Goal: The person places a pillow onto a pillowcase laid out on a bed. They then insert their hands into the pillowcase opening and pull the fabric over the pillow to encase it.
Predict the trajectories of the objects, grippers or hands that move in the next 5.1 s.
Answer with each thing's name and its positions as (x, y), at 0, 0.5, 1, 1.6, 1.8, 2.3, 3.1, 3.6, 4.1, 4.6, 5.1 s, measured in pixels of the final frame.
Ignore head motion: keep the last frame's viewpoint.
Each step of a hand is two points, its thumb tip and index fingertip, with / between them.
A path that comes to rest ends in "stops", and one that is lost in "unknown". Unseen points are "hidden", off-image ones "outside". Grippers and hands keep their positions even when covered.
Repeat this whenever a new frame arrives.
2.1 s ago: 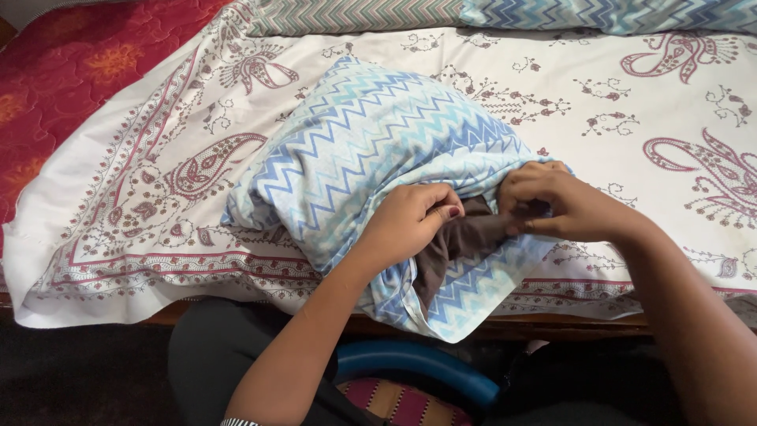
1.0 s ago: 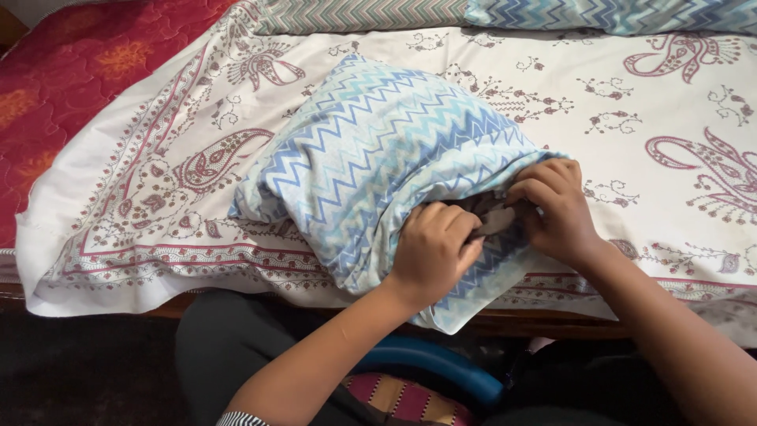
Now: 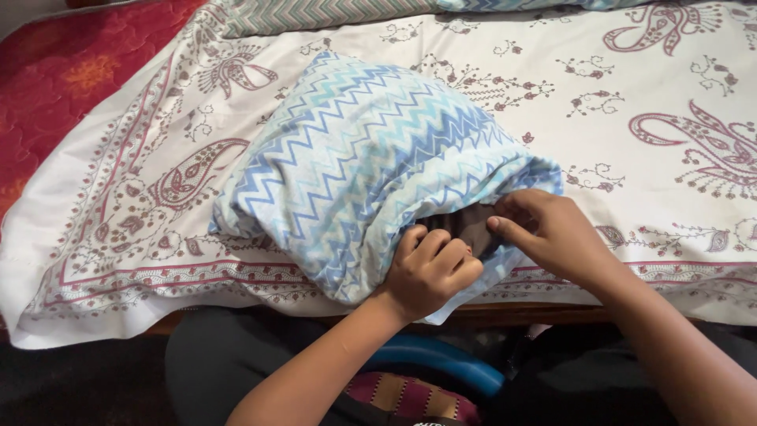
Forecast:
brown pillow: (472, 226) (471, 235) (469, 240) (461, 240) (460, 241) (460, 246) (460, 240) (461, 239) (471, 238) stops
left hand: (467, 255)/(459, 269) (462, 251)/(462, 247) (461, 256)/(457, 230) (449, 252)/(453, 229) (449, 252)/(454, 230) (459, 258)/(459, 234) (460, 249)/(453, 235) (464, 251)/(453, 237) (455, 259)/(455, 237) (460, 256)/(454, 241) (453, 247)/(447, 242)
right hand: (493, 225)/(502, 216) (485, 228)/(488, 240) (498, 226)/(496, 232) (489, 247)/(489, 214) (491, 244)/(479, 221) (497, 238)/(480, 221) (493, 236)/(475, 220) (489, 238)/(480, 223) (497, 227)/(493, 222) (496, 231)/(497, 226) (494, 234)/(488, 224)

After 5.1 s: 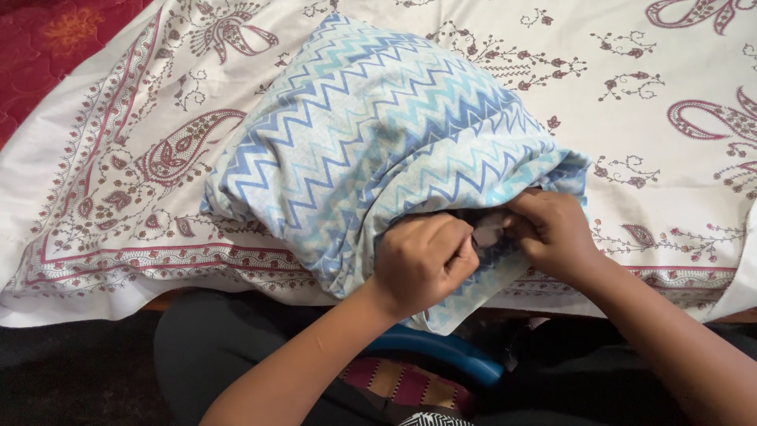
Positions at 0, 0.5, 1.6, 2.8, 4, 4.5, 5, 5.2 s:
left hand: (471, 239)/(464, 234) (466, 238)/(463, 232) (465, 231)/(465, 227) (483, 250)/(465, 231) (479, 240)/(477, 230) (477, 256)/(474, 236) (481, 256)/(473, 233) (489, 249)/(479, 225)
right hand: (512, 223)/(506, 212) (514, 219)/(507, 209) (513, 217)/(510, 205) (490, 255)/(492, 202) (495, 248)/(498, 200) (490, 254)/(497, 203) (497, 238)/(500, 198) (505, 233)/(502, 204)

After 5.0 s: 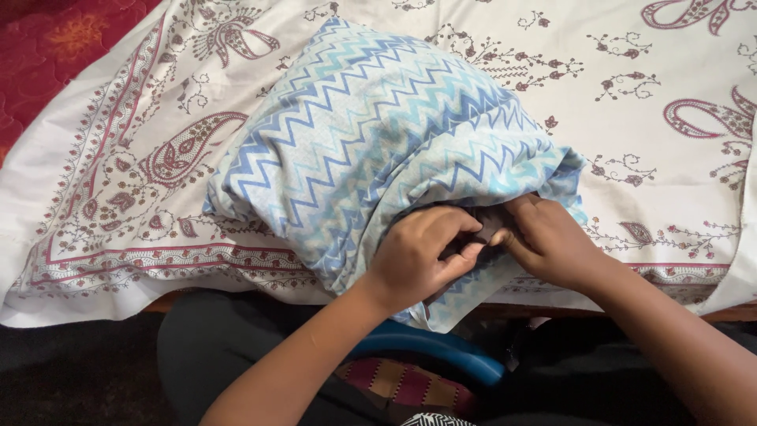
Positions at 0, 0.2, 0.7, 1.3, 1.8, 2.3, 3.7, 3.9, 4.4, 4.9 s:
left hand: (479, 251)/(471, 228) (487, 244)/(477, 220) (504, 232)/(491, 219) (500, 233)/(494, 216) (502, 234)/(490, 216) (499, 237)/(492, 216) (485, 221)/(482, 209) (485, 218)/(484, 206) (474, 214)/(474, 206) (473, 222)/(478, 205)
right hand: (496, 234)/(498, 195) (504, 229)/(500, 201) (494, 234)/(493, 195) (497, 235)/(497, 179) (503, 231)/(497, 183) (502, 231)/(498, 190) (491, 221)/(486, 209) (491, 221)/(484, 209) (491, 223)/(484, 208) (490, 218)/(483, 202)

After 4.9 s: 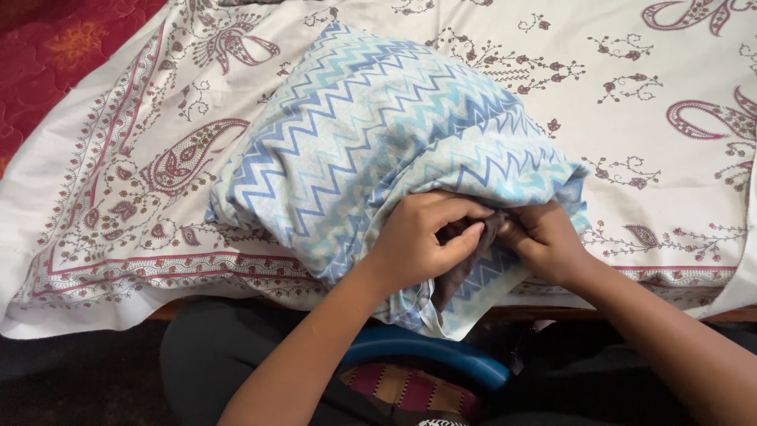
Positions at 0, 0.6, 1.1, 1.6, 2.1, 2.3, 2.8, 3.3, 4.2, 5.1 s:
brown pillow: (488, 231) (489, 220) (492, 227) (493, 226) (490, 225) (488, 225) (486, 225) (470, 236) (490, 219) (496, 226)
left hand: (482, 229)/(486, 212) (479, 219)/(481, 207) (484, 234)/(489, 215) (480, 225)/(473, 218) (474, 221)/(471, 221) (475, 223)/(478, 215) (489, 230)/(476, 216) (466, 207)/(465, 211) (487, 239)/(476, 212) (487, 246)/(481, 235)
right hand: (497, 223)/(489, 206) (495, 225)/(496, 215) (495, 224)/(494, 216) (495, 227)/(495, 215) (494, 226)/(496, 213) (492, 224)/(497, 218) (495, 225)/(488, 203) (521, 232)/(507, 207) (523, 216)/(519, 198) (514, 229)/(508, 210)

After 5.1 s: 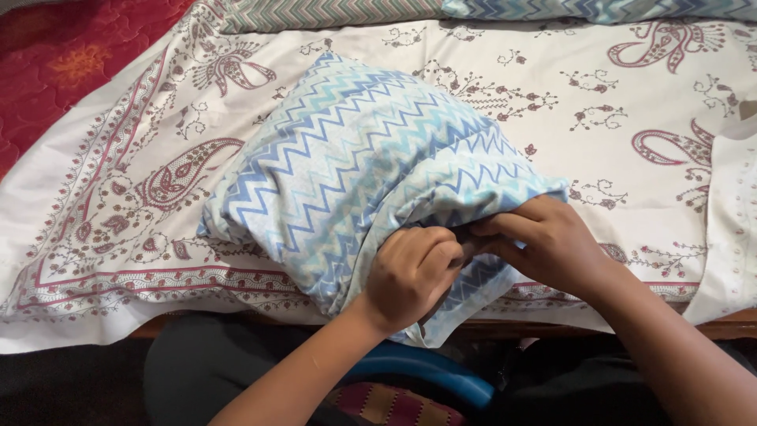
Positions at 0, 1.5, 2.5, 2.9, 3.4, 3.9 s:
brown pillow: (470, 245) (453, 257) (458, 251) (457, 253) (463, 250) (458, 246)
left hand: (461, 262)/(455, 252) (443, 251)/(447, 233) (445, 254)/(440, 236) (447, 252)/(444, 233) (452, 264)/(446, 240) (452, 257)/(440, 241)

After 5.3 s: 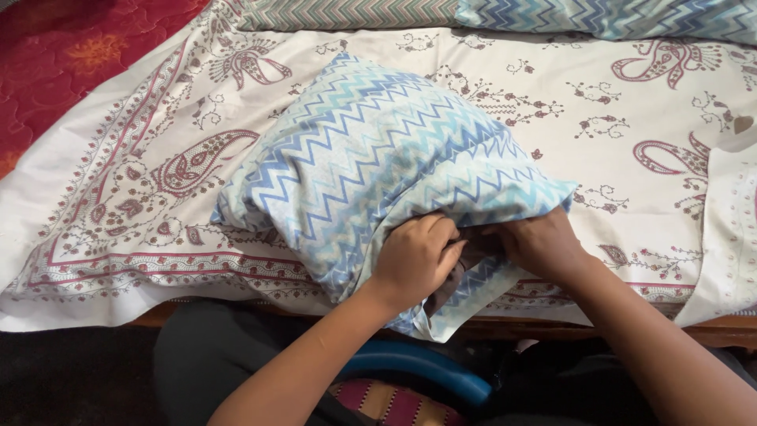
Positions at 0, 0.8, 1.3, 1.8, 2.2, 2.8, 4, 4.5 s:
right hand: (498, 224)/(490, 207) (497, 234)/(485, 201) (503, 228)/(485, 200) (499, 223)/(485, 207) (503, 228)/(485, 214) (496, 232)/(484, 220) stops

